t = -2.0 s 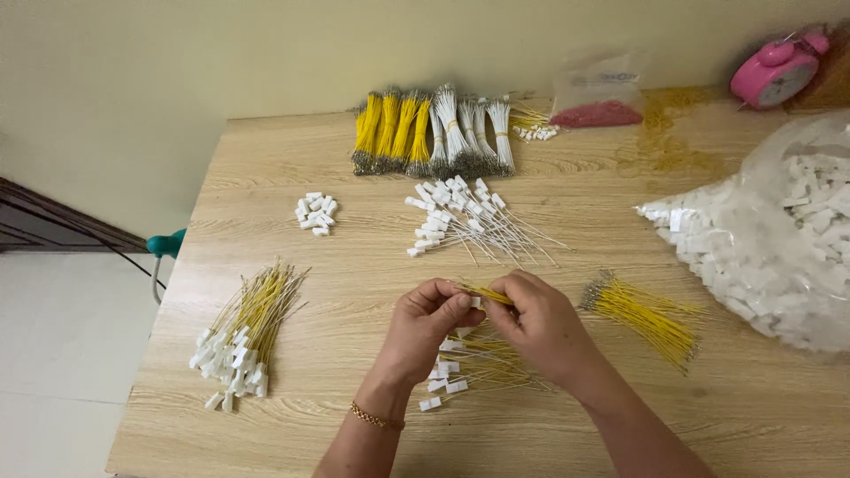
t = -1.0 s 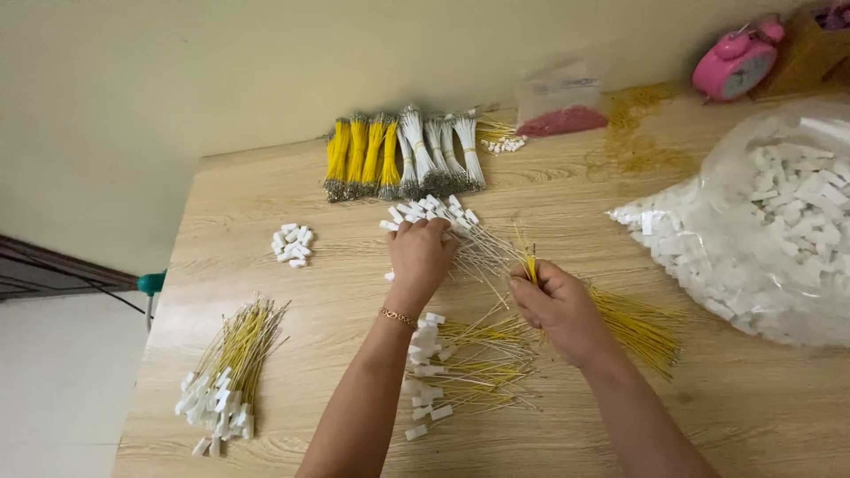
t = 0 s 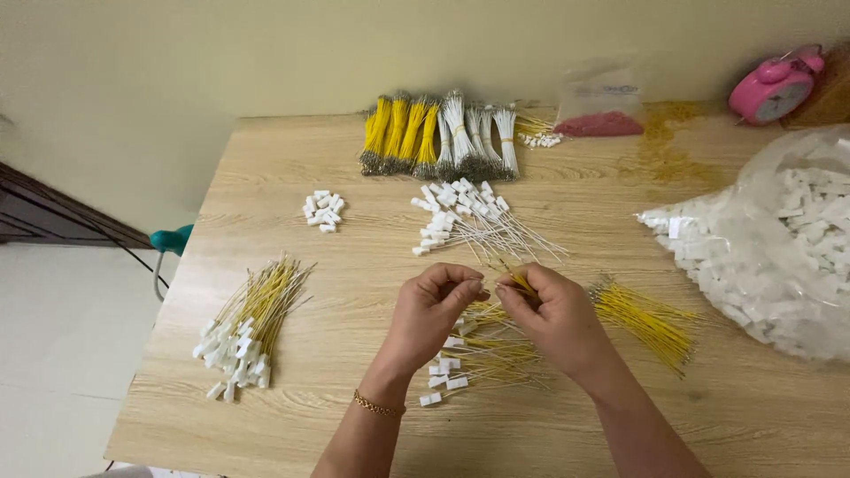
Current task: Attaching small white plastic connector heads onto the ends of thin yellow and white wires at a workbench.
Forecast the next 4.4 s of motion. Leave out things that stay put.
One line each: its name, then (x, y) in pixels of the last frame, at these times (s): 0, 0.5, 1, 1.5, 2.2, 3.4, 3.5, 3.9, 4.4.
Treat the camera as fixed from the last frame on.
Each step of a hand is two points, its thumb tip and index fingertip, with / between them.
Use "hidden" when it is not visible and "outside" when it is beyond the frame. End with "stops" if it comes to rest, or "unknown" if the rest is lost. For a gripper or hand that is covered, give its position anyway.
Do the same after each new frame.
small bunch of yellow wires: (523, 283) (510, 288) (510, 289) (509, 290) (502, 293) (538, 256) (537, 257) (530, 261) (508, 292)
white connector with wire: hidden hidden hidden hidden hidden hidden (435, 203) (437, 217) (471, 293)
left hand: (474, 283)/(478, 280) (472, 290)/(479, 295) (464, 292)/(474, 281) (464, 297)/(472, 287) (467, 298)/(475, 290) (429, 208)/(436, 198) (434, 207)/(439, 199) (438, 223)/(438, 217) (464, 299)/(469, 290)
right hand: (502, 295)/(501, 293) (491, 302)/(495, 295) (499, 299)/(502, 296) (498, 301)/(504, 299) (493, 304)/(500, 300) (533, 264)/(532, 275) (530, 266)/(529, 278) (517, 272)/(515, 280) (495, 302)/(497, 294)

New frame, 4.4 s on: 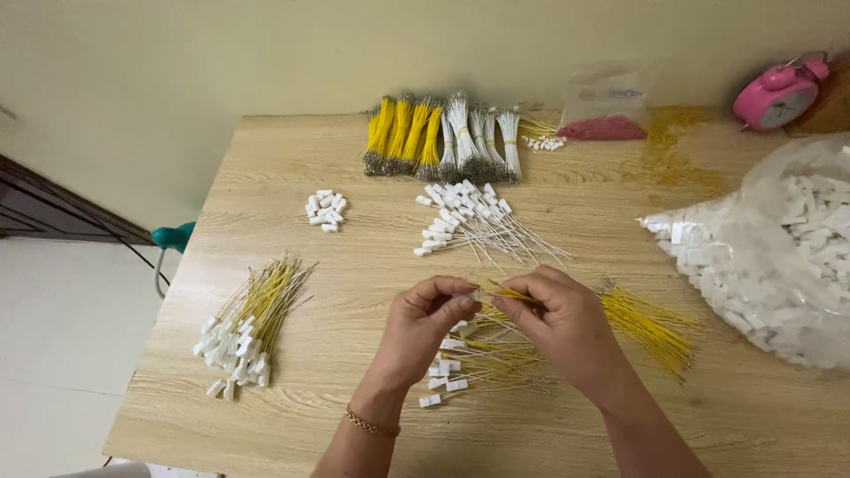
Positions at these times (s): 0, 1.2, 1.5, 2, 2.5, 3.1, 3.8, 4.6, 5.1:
small bunch of yellow wires: (513, 293) (500, 302) (498, 299) (522, 275) (533, 267) (535, 278) (524, 287) (517, 293) (505, 294)
white connector with wire: hidden hidden hidden (422, 252) (434, 239) (433, 265) (455, 281) (466, 295) (472, 299)
left hand: (467, 299)/(472, 291) (474, 310)/(477, 306) (468, 310)/(473, 303) (463, 312)/(466, 306) (438, 245)/(432, 234) (444, 268)/(442, 258) (456, 285)/(459, 268) (461, 299)/(469, 285) (469, 304)/(476, 291)
right hand: (499, 303)/(501, 295) (494, 313)/(500, 309) (491, 313)/(491, 312) (509, 288)/(508, 307) (530, 277)/(528, 280) (515, 288)/(511, 288) (506, 292)/(502, 290) (502, 302)/(505, 294) (495, 306)/(497, 302)

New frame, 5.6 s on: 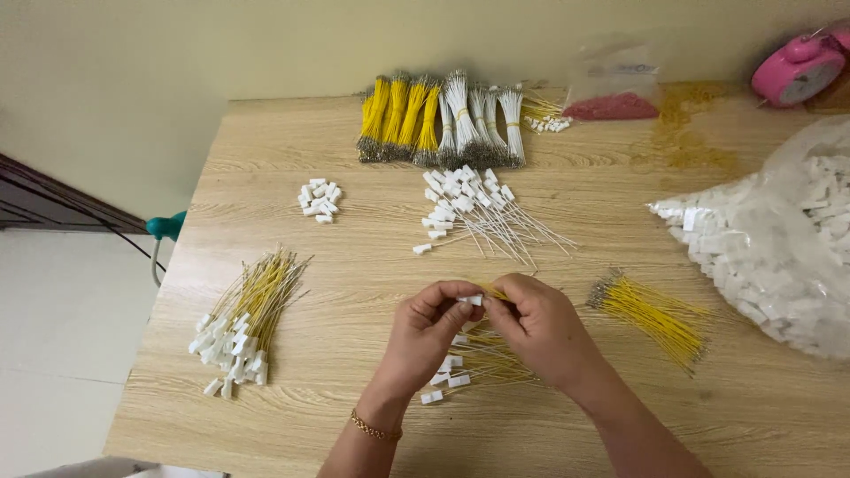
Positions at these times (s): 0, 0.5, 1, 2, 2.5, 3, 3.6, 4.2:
small bunch of yellow wires: (494, 292) (534, 252) (546, 249) (516, 287) (517, 288) (514, 291) (501, 287) (527, 250)
white connector with wire: (470, 300) (458, 285) (458, 285) hidden hidden hidden hidden hidden
white connector with wire: hidden hidden (433, 197) (466, 284) (466, 290) (471, 297) (475, 292) (454, 287)
left hand: (468, 305)/(477, 292) (451, 294)/(455, 277) (434, 197)/(435, 189) (468, 289)/(471, 284) (454, 287)/(463, 279) (461, 295)/(471, 289) (466, 290)/(474, 284) (453, 274)/(454, 270)
right hand: (488, 303)/(493, 304) (522, 263)/(513, 262) (528, 259)/(525, 255) (491, 294)/(494, 290) (497, 301)/(496, 294) (497, 305)/(496, 298) (489, 299)/(494, 303) (521, 262)/(522, 262)

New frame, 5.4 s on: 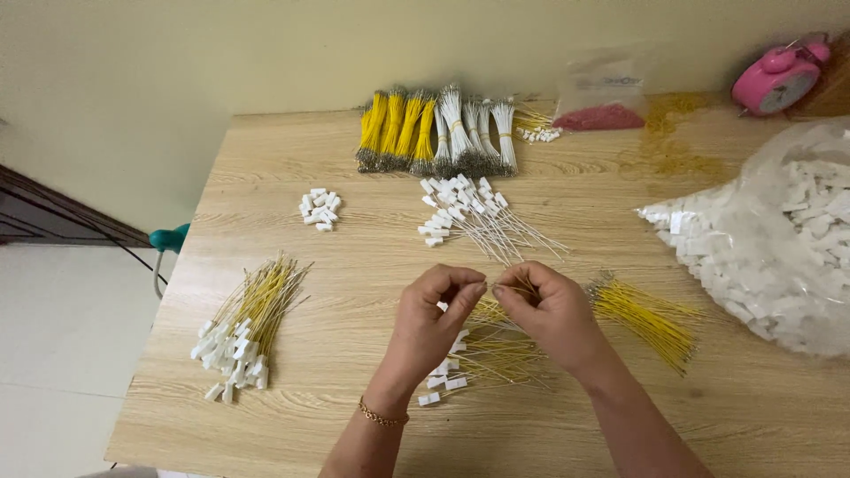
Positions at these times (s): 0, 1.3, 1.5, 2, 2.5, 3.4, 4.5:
small bunch of yellow wires: (523, 287) (510, 295) (502, 294) (511, 271) (526, 262) (522, 268) (497, 293)
white connector with wire: hidden hidden hidden hidden (432, 192) (432, 240) (464, 290)
left hand: (480, 290)/(481, 283) (467, 291)/(478, 289) (471, 291)/(481, 292) (466, 281)/(470, 283) (442, 191)/(424, 193) (428, 243)/(431, 231) (457, 293)/(458, 279)
right hand: (499, 292)/(501, 291) (495, 301)/(495, 298) (492, 300)/(496, 296) (500, 280)/(500, 286) (515, 268)/(513, 268) (504, 277)/(500, 271) (490, 297)/(490, 295)

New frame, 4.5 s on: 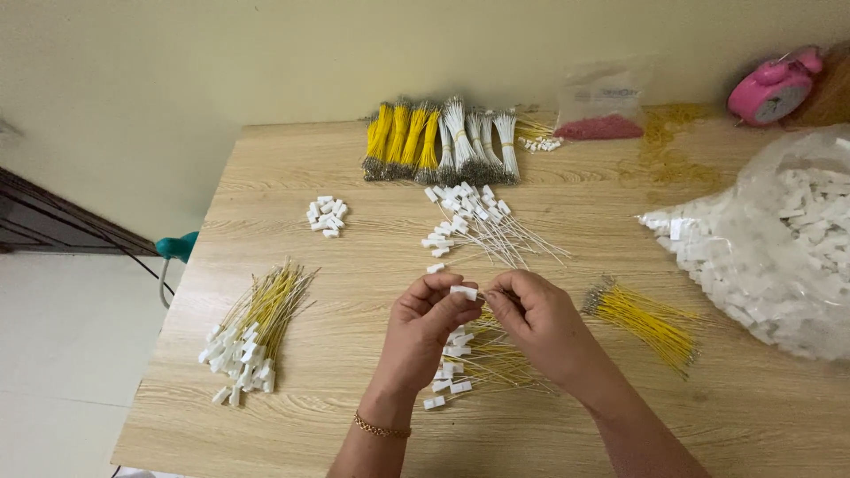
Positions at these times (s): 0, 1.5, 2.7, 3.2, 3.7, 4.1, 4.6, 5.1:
thick bunch of yellow wires: (637, 316) (637, 316) (637, 316) (632, 295) (634, 291) (647, 276) (655, 274) (658, 305)
thin bunch of loose yellow wires: hidden hidden hidden hidden (643, 320) (643, 320) (626, 304) (638, 300)
white connector with wire: (434, 268) (442, 270) (481, 306) hidden hidden hidden hidden hidden
left hand: (457, 295)/(458, 281) (442, 276)/(444, 266) (463, 304)/(472, 300) (455, 316)/(456, 308) (444, 300)/(446, 294) (493, 311)/(494, 300) (615, 359)/(617, 323) (605, 301)/(578, 255)
right hand: (490, 299)/(490, 297) (493, 299)/(494, 294) (494, 309)/(500, 305) (596, 297)/(614, 276) (629, 292)/(643, 296) (635, 281)/(637, 269) (647, 275)/(654, 271) (643, 304)/(645, 300)

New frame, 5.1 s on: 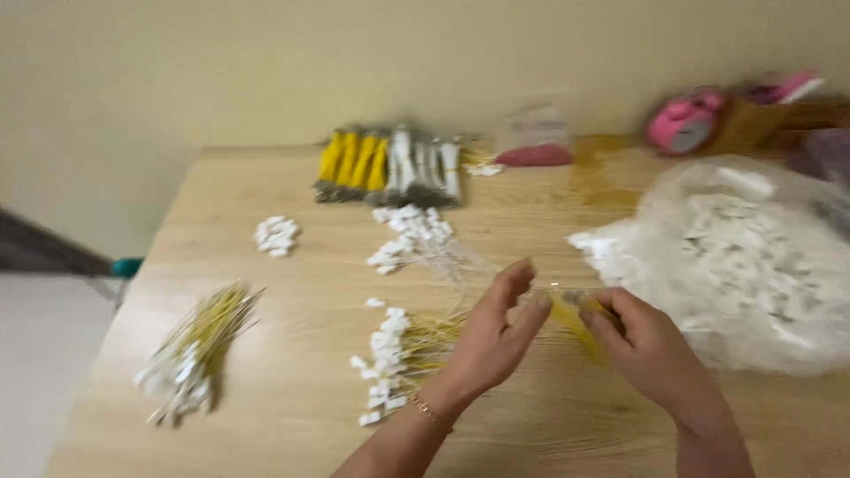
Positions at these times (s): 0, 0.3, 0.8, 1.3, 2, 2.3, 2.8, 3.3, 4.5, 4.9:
thick bunch of yellow wires: (598, 313) (555, 326) (527, 291) (419, 246) (446, 279) (470, 315) (499, 370) (483, 350) (562, 278) (578, 272)
pile of yellow and white wires with connectors: (412, 355) (412, 355) (412, 355) (412, 355) (412, 355) (412, 355) (412, 355) (412, 355) (452, 345) (433, 330)
white connector with wire: (386, 212) (386, 212) (373, 201) (340, 197) (416, 279) (430, 299) (442, 322) (444, 322) hidden hidden
left hand: (549, 309)/(526, 269) (497, 281)/(507, 265) (373, 204)/(361, 195) (328, 189)/(328, 181) (390, 278)/(401, 268) (406, 306)/(414, 292) (426, 338)/(433, 324) (431, 333)/(441, 320) (432, 442)/(458, 328) (414, 350)/(421, 311)
right hand: (585, 313)/(587, 309) (544, 339)/(541, 331) (520, 288)/(521, 300) (415, 254)/(413, 252) (438, 287)/(442, 275) (456, 317)/(458, 305) (478, 357)/(485, 347) (469, 344)/(480, 344) (552, 286)/(546, 282) (548, 278)/(541, 275)

